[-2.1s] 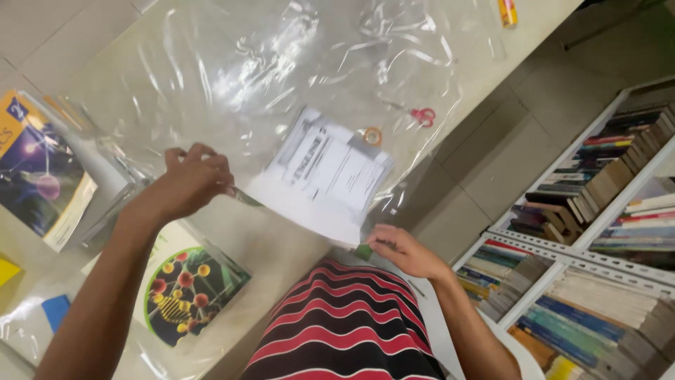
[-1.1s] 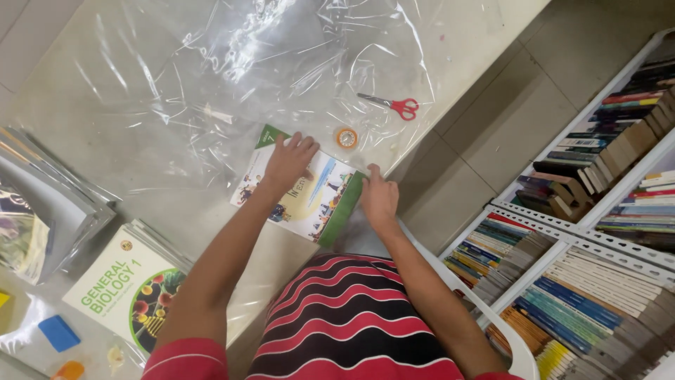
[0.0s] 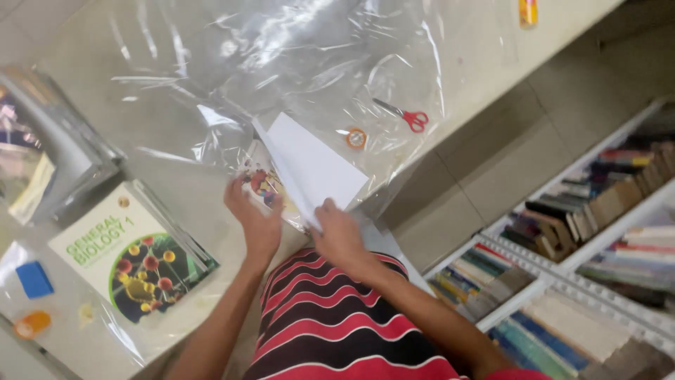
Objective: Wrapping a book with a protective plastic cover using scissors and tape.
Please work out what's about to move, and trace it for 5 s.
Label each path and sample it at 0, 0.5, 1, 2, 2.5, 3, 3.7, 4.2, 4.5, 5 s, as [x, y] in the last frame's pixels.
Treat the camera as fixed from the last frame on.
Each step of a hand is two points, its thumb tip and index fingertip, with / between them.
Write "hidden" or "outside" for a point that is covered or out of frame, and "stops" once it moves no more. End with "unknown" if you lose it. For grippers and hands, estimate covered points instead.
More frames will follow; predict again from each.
English workbook with green and white cover: [303, 174] [265, 213] [228, 231] [242, 204] [262, 200] [274, 200] [274, 201] [282, 162] stops
clear plastic cover sheet: [290, 95] [298, 120] [294, 118] [299, 106] [323, 90] [343, 77] [344, 82] [380, 80] [391, 95] [399, 99]
left hand: [283, 200]/[263, 181] [250, 240]/[246, 232] [230, 238]/[227, 234] [323, 212]/[297, 182] [338, 220]/[322, 185] [341, 218]/[323, 184] [344, 215]/[324, 172] [359, 38]/[340, 17] [375, 36]/[352, 29] [373, 26]/[362, 29]
right hand: [312, 229]/[319, 220] [311, 234]/[316, 212] [320, 212]/[325, 205] [345, 214]/[344, 212] [493, 97]/[489, 104] [530, 101]/[515, 90] outside [576, 40]/[580, 35] [662, 23]/[633, 32] [536, 115]/[528, 111]

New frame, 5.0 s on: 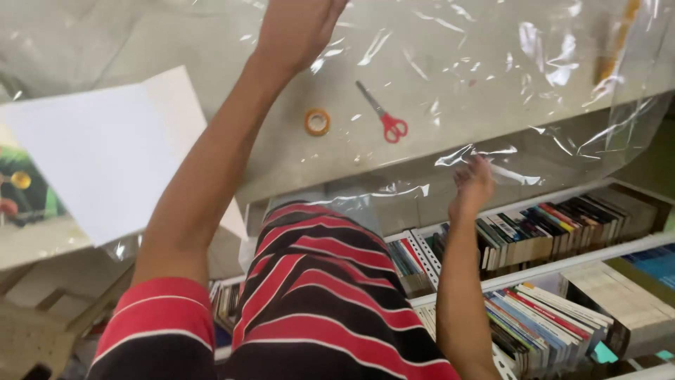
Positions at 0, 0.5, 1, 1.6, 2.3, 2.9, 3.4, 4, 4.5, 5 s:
English workbook with green and white cover: [121, 158] [150, 171] [164, 170] [158, 162] [170, 156] stops
clear plastic cover sheet: [359, 95] [333, 95] [314, 97] [314, 97] [316, 107] [326, 107] [323, 105] [314, 107] stops
red-handled scissors: [385, 116] [385, 116] [391, 116] [419, 166] [350, 247] [351, 238] [349, 241] [348, 240] [346, 232] [342, 218]
left hand: [340, 3]/outside [206, 187]/[188, 165] [252, 185]/[229, 159] [273, 189]/[257, 162] [314, 228]/[326, 210] [315, 233]/[327, 215] [321, 236]/[330, 222] [319, 240]/[328, 228] [319, 242]/[327, 230] [313, 247]/[322, 234]
right hand: [487, 163]/[482, 154] [466, 179]/[461, 150] [384, 143]/[398, 128] [421, 176]/[422, 177] [351, 258]/[346, 263] [354, 249]/[349, 254] [349, 253]/[348, 260] [352, 250]/[351, 258] [349, 246]/[349, 254] [344, 229]/[345, 237]

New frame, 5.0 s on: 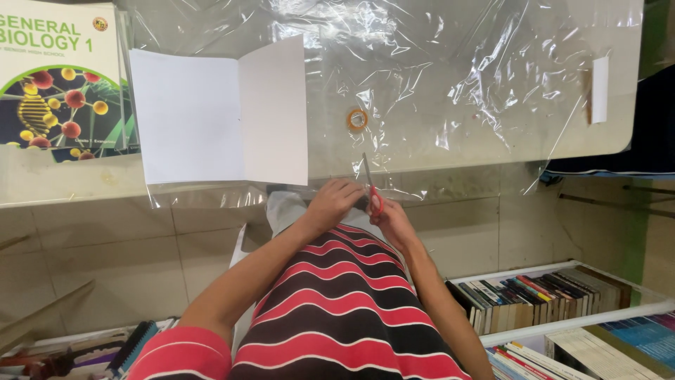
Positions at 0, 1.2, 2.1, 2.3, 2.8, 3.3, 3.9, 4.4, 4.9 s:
clear plastic cover sheet: [364, 95] [341, 64] [328, 49] [325, 48] [308, 45] [302, 41] [299, 32] [294, 36] [294, 37]
red-handled scissors: [372, 191] [366, 109] [366, 80] [365, 72] [359, 23] outside outside outside outside
left hand: [351, 202]/[361, 190] [346, 194]/[358, 182] [343, 192]/[349, 180] [343, 197]/[349, 186] [339, 204]/[347, 190] [368, 135]/[361, 113] [344, 13]/outside [335, 16]/[336, 2] [335, 10]/outside
right hand: [376, 197]/[374, 206] [370, 115]/[373, 130] [370, 93]/[366, 102] [369, 83]/[372, 96] [362, 29]/[365, 46] [353, 5]/[356, 21] [359, 13]/[364, 28] [355, 4]/[355, 21] outside/[353, 19]

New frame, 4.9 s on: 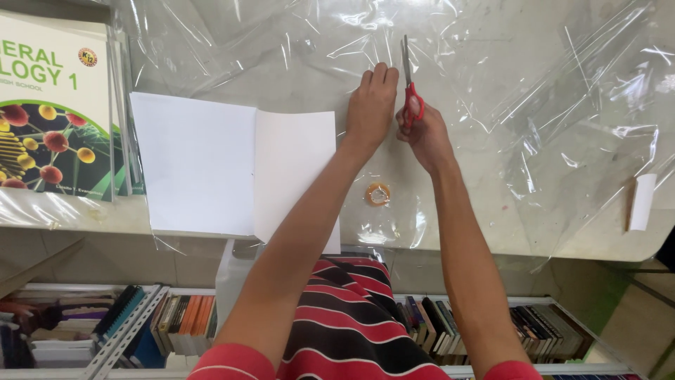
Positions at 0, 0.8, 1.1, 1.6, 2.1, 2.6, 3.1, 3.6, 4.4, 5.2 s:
clear plastic cover sheet: [332, 95] [307, 92] [300, 92] [297, 85] [292, 88] [283, 91] [277, 91] [277, 91] [281, 88] [279, 96]
red-handled scissors: [409, 85] [416, 16] [415, 3] [422, 1] outside outside [504, 132] stops
left hand: [387, 90]/[389, 81] [390, 90]/[393, 81] [389, 84]/[391, 75] [402, 79]/[397, 75] [401, 78]/[396, 76] [408, 80]/[401, 58] [228, 181]/[225, 161] [273, 213]/[264, 183] [254, 235]/[243, 198] [301, 236]/[308, 208]
right hand: [416, 95]/[406, 112] [419, 15]/[415, 41] [420, 5]/[418, 28] [426, 10]/[414, 26] outside/[414, 1] outside [477, 160]/[504, 144] [450, 193]/[479, 182] [357, 265]/[359, 258] [313, 280]/[310, 262]

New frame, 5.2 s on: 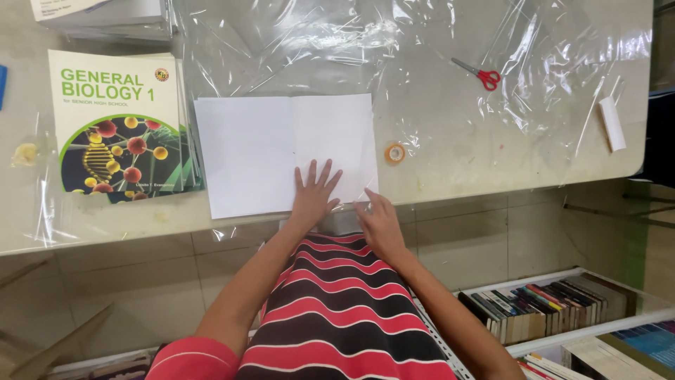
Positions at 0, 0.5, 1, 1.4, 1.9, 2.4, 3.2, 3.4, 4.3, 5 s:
English workbook with green and white cover: [289, 154] [288, 155] [289, 156] [289, 151] [325, 150] [287, 133] [257, 168] [260, 167] [214, 141] [262, 165]
clear plastic cover sheet: [295, 84] [291, 87] [283, 94] [287, 91] [311, 97] [281, 90] [263, 114] [266, 110] [265, 97] [268, 111]
left hand: [338, 200]/[339, 171] [351, 186]/[370, 158] [349, 162]/[347, 136] [367, 77]/[381, 67] [310, 8]/[310, 12] [220, 61]/[232, 19] [222, 176]/[223, 179] [227, 157]/[224, 163] [269, 143]/[264, 155] [226, 165]/[224, 173]
right hand: [363, 219]/[356, 203] [350, 228]/[349, 206] [374, 177]/[382, 164] [368, 179]/[374, 177] [402, 160]/[406, 161] [342, 200]/[349, 199] [305, 198]/[312, 181] [316, 204]/[320, 190] [298, 27]/[298, 33] [313, 215]/[325, 201]

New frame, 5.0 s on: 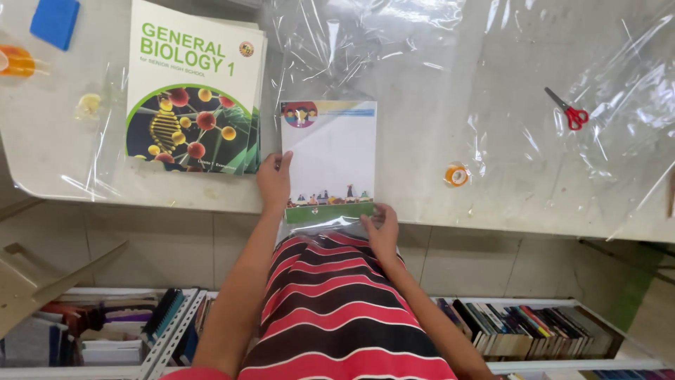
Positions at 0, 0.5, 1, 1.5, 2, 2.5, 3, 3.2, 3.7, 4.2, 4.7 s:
English workbook with green and white cover: [329, 161] [329, 167] [328, 167] [327, 161] [329, 161] [332, 166] [343, 161] [350, 158] stops
clear plastic cover sheet: [332, 95] [335, 98] [325, 100] [333, 90] [336, 107] [338, 113] [353, 99] [358, 100] [362, 99] [364, 95] [366, 92]
left hand: [290, 152]/[284, 158] [293, 169]/[291, 178] [290, 190]/[295, 196] [298, 220]/[299, 214] [305, 227]/[307, 219] [316, 236]/[319, 226] [318, 222]/[321, 215] [318, 218]/[320, 216] [319, 222]/[322, 219] [321, 211]/[315, 217] [319, 211]/[312, 211]
right hand: [363, 217]/[377, 205] [359, 224]/[361, 231] [362, 230]/[359, 233] [353, 232]/[351, 224] [364, 236]/[363, 226] [365, 229]/[367, 228] [374, 232]/[370, 228] [378, 238]/[353, 229] [327, 239]/[325, 236] [379, 227]/[374, 225] [395, 227]/[392, 225]

